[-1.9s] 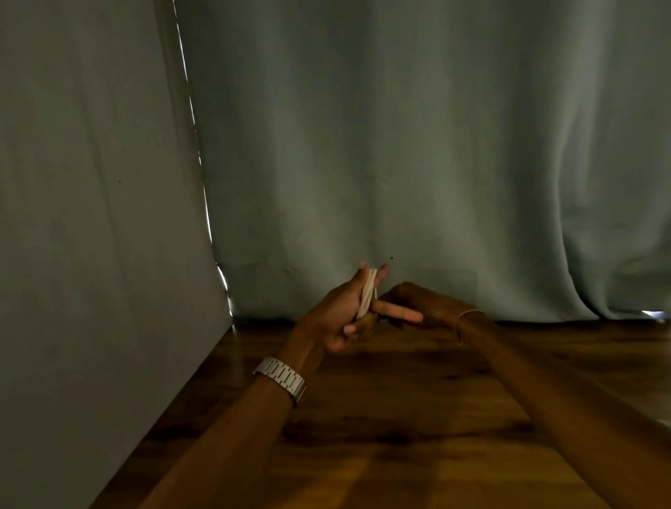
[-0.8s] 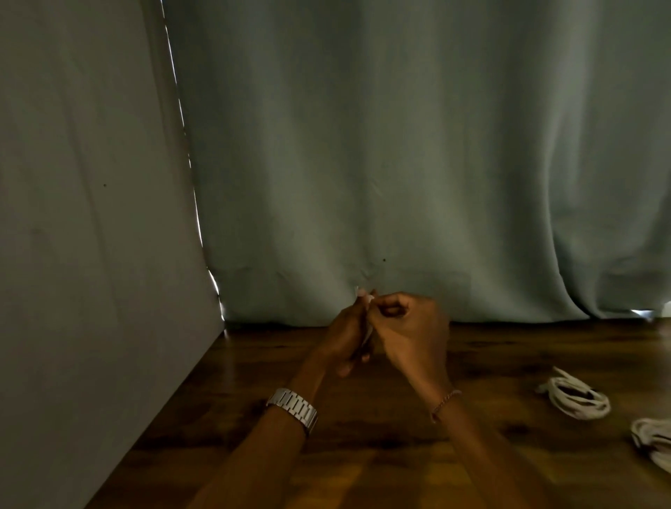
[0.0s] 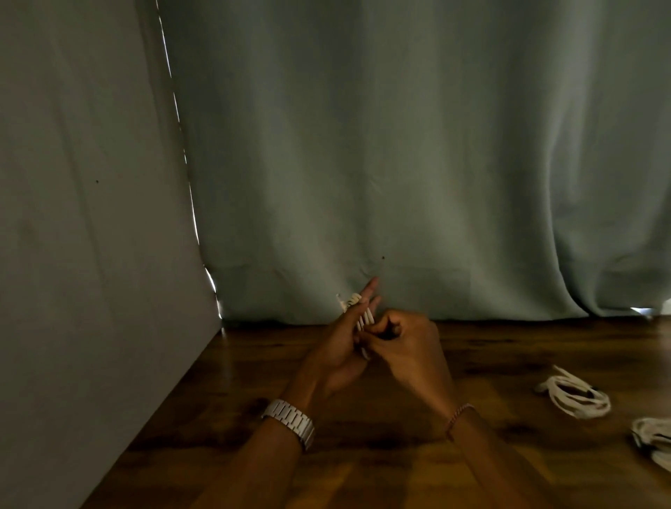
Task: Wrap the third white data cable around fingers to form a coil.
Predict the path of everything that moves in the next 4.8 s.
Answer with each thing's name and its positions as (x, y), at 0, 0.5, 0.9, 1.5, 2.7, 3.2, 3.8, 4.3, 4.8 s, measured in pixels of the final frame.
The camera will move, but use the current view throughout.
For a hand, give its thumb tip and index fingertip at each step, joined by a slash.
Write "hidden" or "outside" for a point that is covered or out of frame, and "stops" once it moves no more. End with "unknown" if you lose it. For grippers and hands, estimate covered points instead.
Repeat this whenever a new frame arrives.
white data cable: (363, 319) (376, 319) (376, 344) (374, 363) (379, 361) (378, 357) (377, 340) (400, 383) (436, 375)
left hand: (370, 298)/(379, 281) (381, 310)/(398, 319) (351, 297)/(350, 319) (351, 314)/(377, 349) (372, 330)/(387, 348) (374, 326)/(391, 351) (366, 331)/(388, 341) (403, 358)/(405, 373) (424, 337)/(425, 360)
right hand: (358, 335)/(365, 338) (383, 333)/(381, 342) (382, 342)/(376, 332) (382, 353)/(377, 354) (395, 331)/(376, 359) (396, 314)/(386, 343) (403, 327)/(383, 354) (394, 326)/(395, 340) (432, 312)/(427, 327)

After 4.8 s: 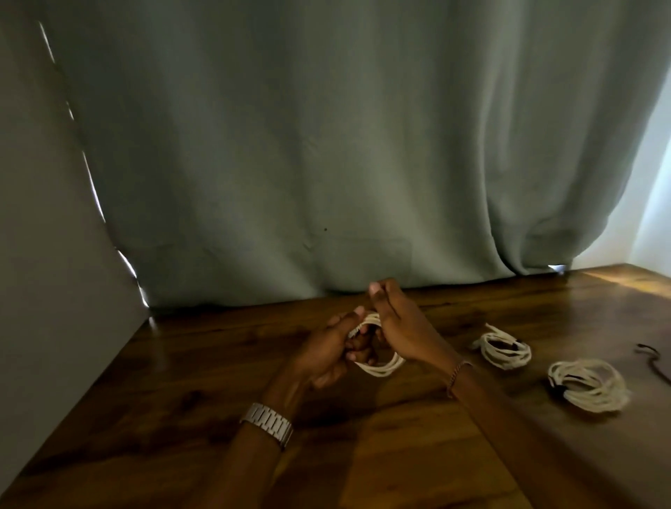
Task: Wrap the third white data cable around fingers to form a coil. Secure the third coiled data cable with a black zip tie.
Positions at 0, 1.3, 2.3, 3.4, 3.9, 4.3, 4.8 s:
white data cable: (376, 346) (649, 338) (551, 299) (354, 265) (358, 270) (368, 281) (357, 283)
black zip tie: (652, 363) outside (623, 326) (360, 322) (355, 321) (366, 345) (350, 350)
left hand: (365, 310)/(365, 333) (624, 303)/(629, 325) (530, 270)/(536, 289) (334, 254)/(344, 274) (340, 266)/(351, 289) (348, 274)/(361, 291) (335, 276)/(353, 288)
right hand: (371, 283)/(367, 299) outside (603, 312)/(603, 317) (346, 284)/(345, 292) (349, 281)/(348, 283) (352, 293)/(354, 293) (339, 300)/(337, 286)

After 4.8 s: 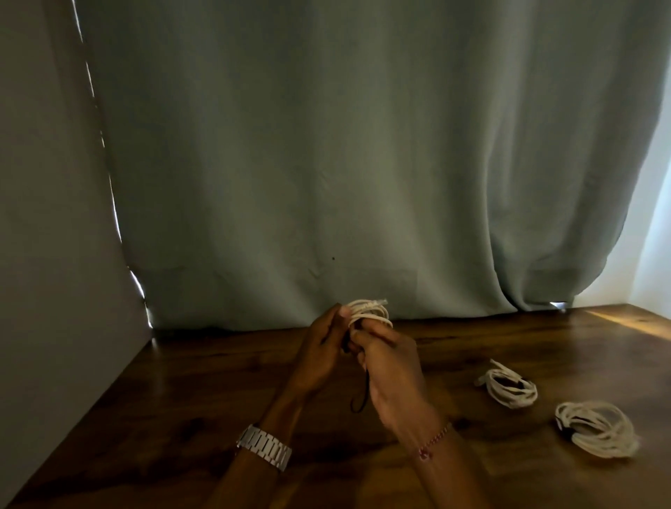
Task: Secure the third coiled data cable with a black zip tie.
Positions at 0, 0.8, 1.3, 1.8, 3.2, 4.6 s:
white data cable: (368, 314) (328, 289) (321, 297) (317, 296) stops
black zip tie: (366, 383) (328, 292) (316, 295) (314, 273) (317, 273) (304, 269)
left hand: (346, 306)/(363, 319) (312, 272)/(325, 289) (309, 278)/(324, 287) (306, 277)/(319, 285) (295, 277)/(300, 287) (302, 292)/(308, 290)
right hand: (350, 330)/(349, 317) (343, 296)/(343, 289) (328, 291)/(334, 290) (322, 292)/(327, 288) (349, 238)/(325, 242) (306, 284)/(303, 277)

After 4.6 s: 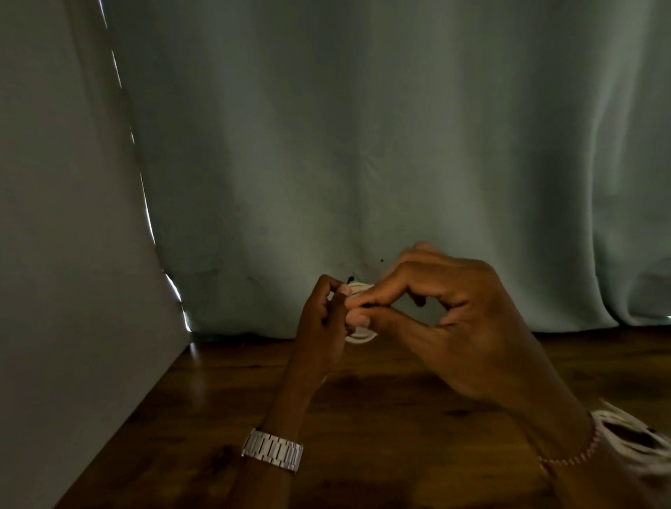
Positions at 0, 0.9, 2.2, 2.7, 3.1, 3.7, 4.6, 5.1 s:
white data cable: (359, 313) (375, 309) (383, 306) (384, 307) (386, 308) (390, 309) (394, 341) (387, 348)
black zip tie: (350, 281) (399, 320) (440, 326) (442, 325) (443, 327) (443, 330) (386, 335) (408, 318)
left hand: (347, 305)/(354, 302) (356, 278)/(359, 296) (382, 256)/(381, 279) (382, 256)/(382, 280) (386, 258)/(384, 282) (392, 260)/(389, 284) (399, 280)/(392, 304) (395, 290)/(389, 307)
right hand: (356, 315)/(351, 303) (392, 274)/(381, 247) (406, 248)/(441, 237) (410, 246)/(447, 241) (414, 245)/(445, 244) (404, 255)/(427, 241) (412, 288)/(395, 271) (414, 263)/(411, 250)

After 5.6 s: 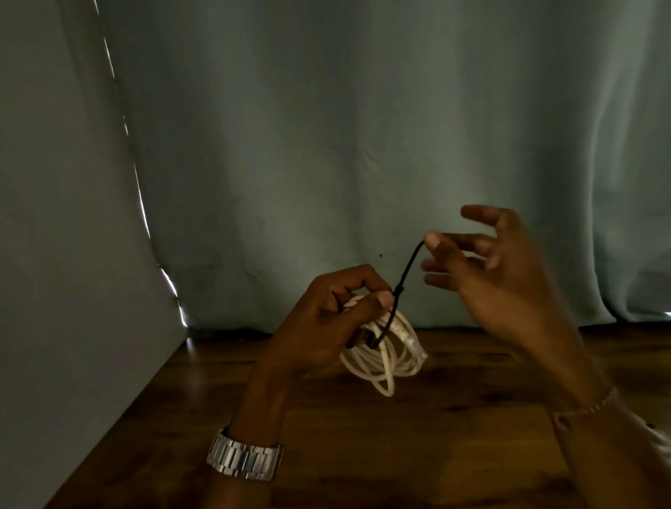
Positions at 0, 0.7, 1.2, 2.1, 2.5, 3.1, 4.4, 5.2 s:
white data cable: (384, 345) (384, 345) (387, 352) (399, 351) (396, 349) (394, 344) (404, 344) (401, 349)
black zip tie: (398, 292) (412, 266) (419, 268) (421, 271) (416, 260) (411, 259) (419, 272) (417, 275)
left hand: (388, 291)/(389, 308) (391, 289)/(389, 305) (388, 294)/(382, 316) (390, 281)/(412, 302) (399, 290)/(404, 301) (390, 286)/(398, 289) (403, 310)/(398, 316) (405, 313)/(402, 305)
right hand: (427, 235)/(456, 208) (423, 243)/(418, 247) (436, 238)/(438, 244) (432, 241)/(432, 250) (424, 241)/(418, 249) (407, 258)/(405, 257) (427, 245)/(434, 259) (424, 254)/(429, 265)

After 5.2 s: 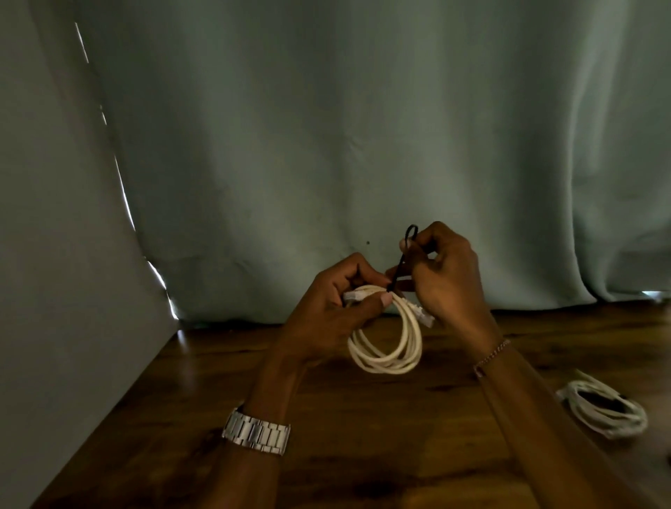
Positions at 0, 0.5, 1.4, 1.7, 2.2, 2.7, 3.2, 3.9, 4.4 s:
white data cable: (385, 331) (379, 336) (367, 309) (349, 299) (339, 291) (339, 295) (345, 298) (356, 300) (351, 296)
black zip tie: (402, 259) (396, 268) (359, 295) (338, 291) (334, 283) (345, 281) (347, 281) (355, 279) (353, 279)
left hand: (389, 296)/(386, 288) (380, 313)/(377, 293) (364, 279)/(361, 278) (341, 269)/(335, 278) (336, 266)/(338, 277) (335, 271)/(336, 267) (333, 276)/(338, 282) (348, 268)/(349, 274) (343, 262)/(347, 267)
right hand: (408, 239)/(412, 249) (400, 248)/(402, 257) (383, 291)/(381, 309) (365, 266)/(373, 251) (334, 306)/(338, 283) (353, 279)/(355, 311) (344, 286)/(356, 312) (352, 277)/(359, 306) (356, 280)/(354, 301)

